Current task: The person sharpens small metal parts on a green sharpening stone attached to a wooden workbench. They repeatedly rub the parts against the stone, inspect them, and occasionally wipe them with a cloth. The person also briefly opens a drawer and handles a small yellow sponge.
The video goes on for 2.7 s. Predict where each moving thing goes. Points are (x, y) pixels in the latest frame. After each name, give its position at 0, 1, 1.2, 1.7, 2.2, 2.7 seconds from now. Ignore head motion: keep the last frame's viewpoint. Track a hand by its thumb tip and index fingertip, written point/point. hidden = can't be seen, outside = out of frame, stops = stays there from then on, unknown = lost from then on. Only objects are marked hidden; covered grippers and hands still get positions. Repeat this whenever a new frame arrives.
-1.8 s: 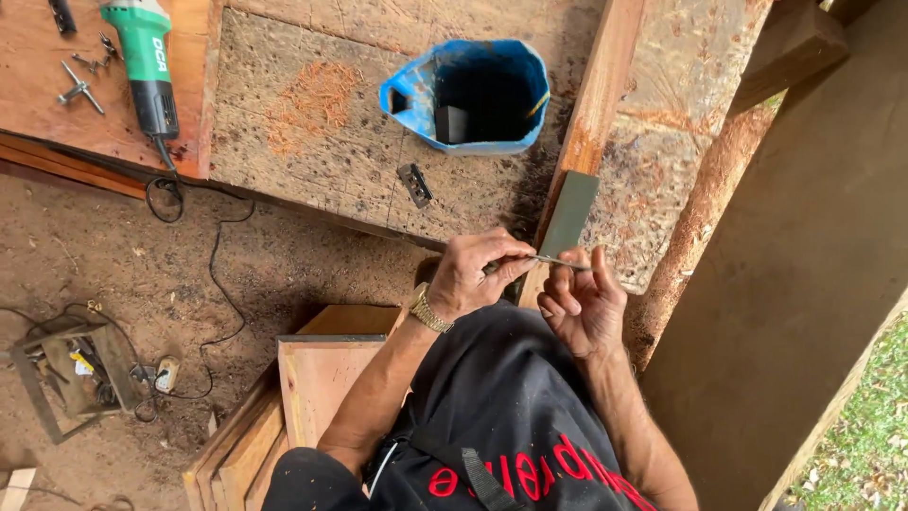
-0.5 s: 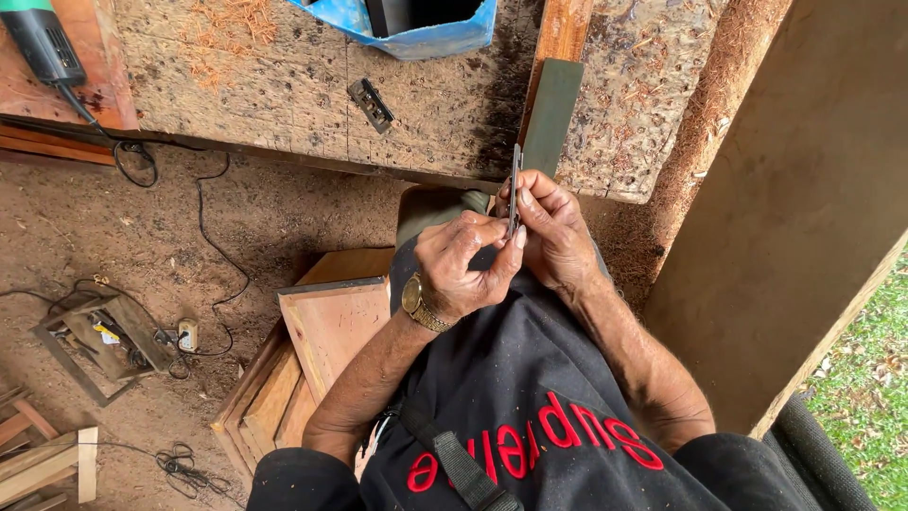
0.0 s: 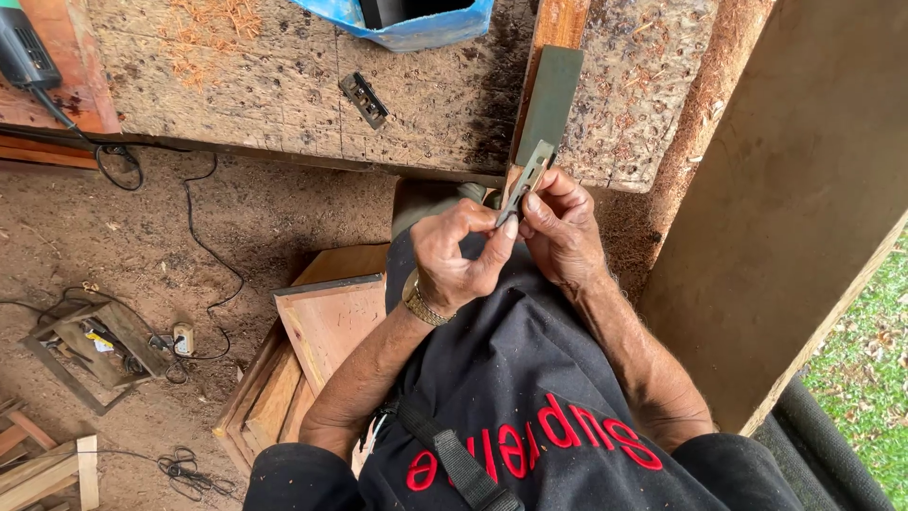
slotted metal planer blade: (525, 183) (570, 126) (555, 124) (549, 116) (557, 68) (537, 127)
left hand: (512, 222)/(496, 225) (549, 189)/(513, 140) (543, 185)/(507, 140) (518, 162)/(500, 135) (512, 162)/(499, 137) (506, 164)/(495, 139)
right hand: (532, 199)/(531, 195) (575, 138)/(591, 103) (564, 134)/(572, 101) (548, 137)/(559, 103) (559, 111)/(562, 75) (551, 116)/(553, 79)

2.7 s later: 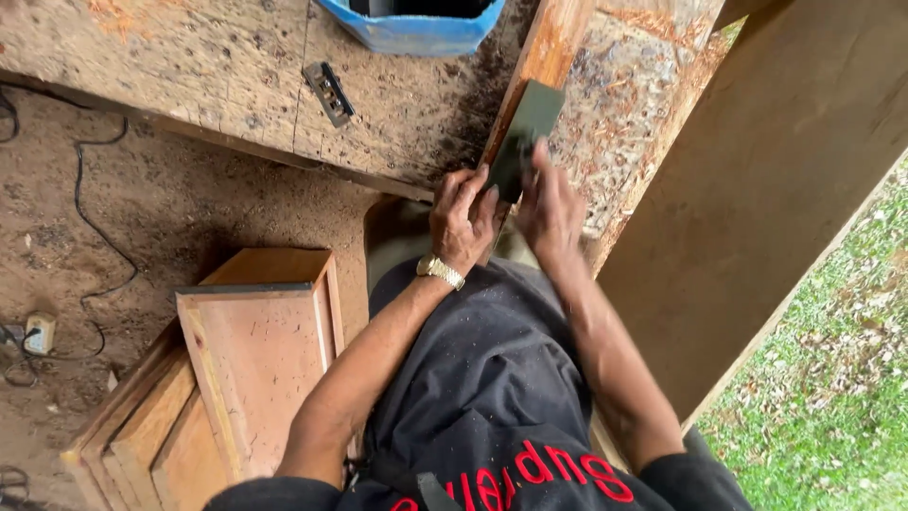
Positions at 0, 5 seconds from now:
slotted metal planer blade: (525, 159) (468, 357)
left hand: (491, 190)/(486, 164) (406, 504)/(424, 444)
right hand: (538, 151)/(548, 117) (478, 364)/(480, 358)

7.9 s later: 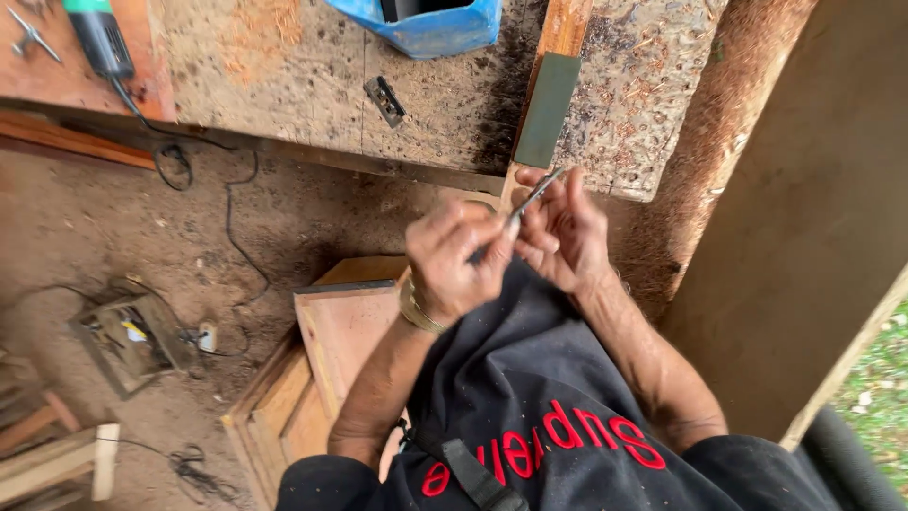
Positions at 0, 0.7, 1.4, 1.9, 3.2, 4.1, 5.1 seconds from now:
slotted metal planer blade: (533, 196) (535, 211) (530, 215) (532, 200) (602, 122) (594, 121) (601, 106)
left hand: (512, 224)/(501, 221) (535, 250)/(535, 238) (512, 249)/(514, 250) (526, 224)/(518, 220) outside/(497, 4) (563, 121)/(560, 97) (555, 127)/(557, 107)
right hand: (582, 180)/(528, 188) (540, 223)/(516, 212) (544, 223)/(541, 218) (541, 214)/(539, 212) (594, 139)/(626, 104) (593, 139)/(619, 104) (598, 120)/(618, 96)

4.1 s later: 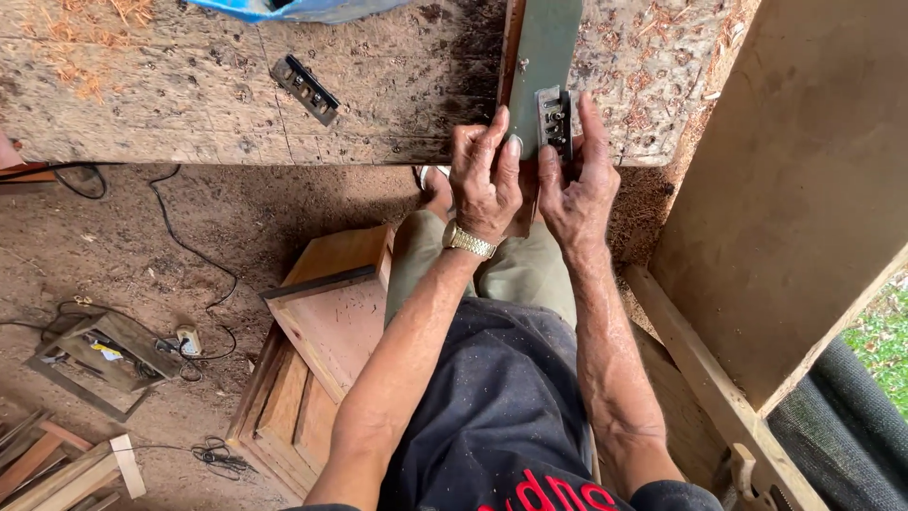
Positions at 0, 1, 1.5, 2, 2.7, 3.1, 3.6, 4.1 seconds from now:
slotted metal planer blade: (555, 125) (560, 113) (565, 98) (554, 138) (553, 162) (564, 124) (561, 80) (560, 126)
right hand: (555, 149)/(584, 100) (558, 128)/(581, 100) (562, 111)/(582, 83) (554, 148)/(573, 120) (556, 145)/(579, 117) (561, 120)/(586, 94) (559, 119)/(586, 84) (562, 126)/(581, 92)

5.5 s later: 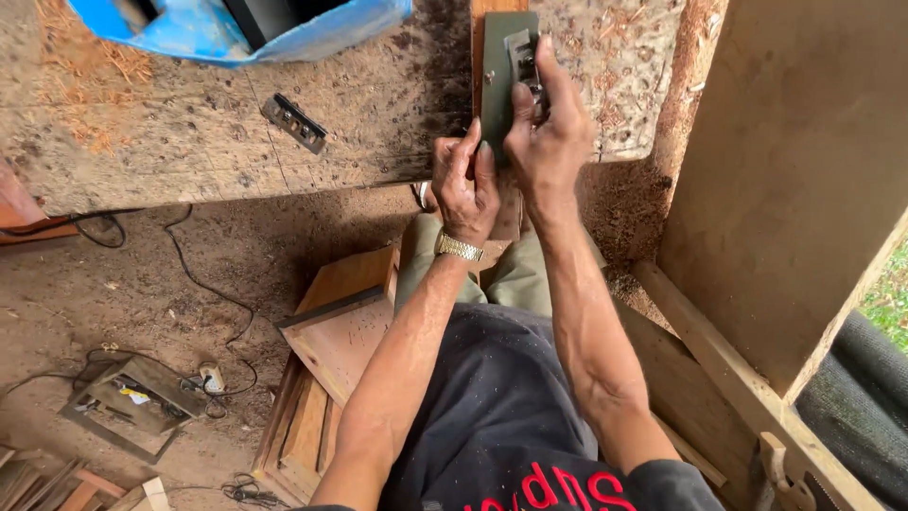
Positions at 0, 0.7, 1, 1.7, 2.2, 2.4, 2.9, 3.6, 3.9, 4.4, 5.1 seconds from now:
slotted metal planer blade: (525, 67) (525, 55) (522, 66) (520, 84) (546, 91) (563, 196) (514, 195) (509, 154) (471, 148) (450, 147) (445, 135)
left hand: (485, 147)/(476, 120) (484, 150)/(476, 124) (483, 150)/(475, 124) (483, 145)/(475, 122) (482, 153)/(457, 121) (510, 224)/(495, 172) (476, 223)/(475, 211) (452, 76)/(440, 78) (408, 161)/(372, 126) (431, 170)/(419, 154) (420, 167)/(413, 154)
right hand: (524, 96)/(545, 58) (522, 91)/(538, 62) (518, 81)/(537, 48) (523, 107)/(536, 73) (570, 97)/(555, 57) (586, 193)/(553, 167) (505, 220)/(499, 213) (515, 171)/(525, 133) (487, 159)/(484, 124) (466, 163)/(456, 127) (463, 151)/(448, 126)

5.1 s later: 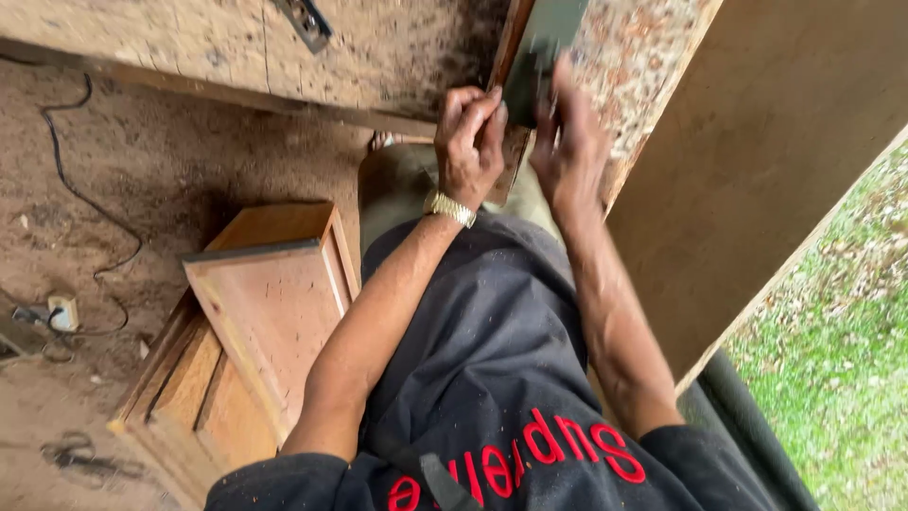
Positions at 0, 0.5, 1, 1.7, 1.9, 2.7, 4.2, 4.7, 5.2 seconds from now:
slotted metal planer blade: (543, 80) (558, 48) (569, 23) (554, 63) (573, 32) (571, 38) outside (623, 206) (614, 199)
left hand: (499, 108)/(498, 91) (496, 108)/(495, 94) (498, 116)/(497, 97) (497, 115)/(497, 96) (498, 113)/(497, 95) (501, 116)/(502, 97) (521, 121)/(502, 83) (630, 175)/(668, 142) (592, 188)/(600, 165)
right hand: (551, 102)/(556, 68) (556, 65)/(568, 28) (567, 43)/outside (548, 80)/(565, 44) (569, 51)/(582, 14) (568, 49)/(596, 3) outside (629, 238)/(610, 156) (643, 189)/(598, 164)

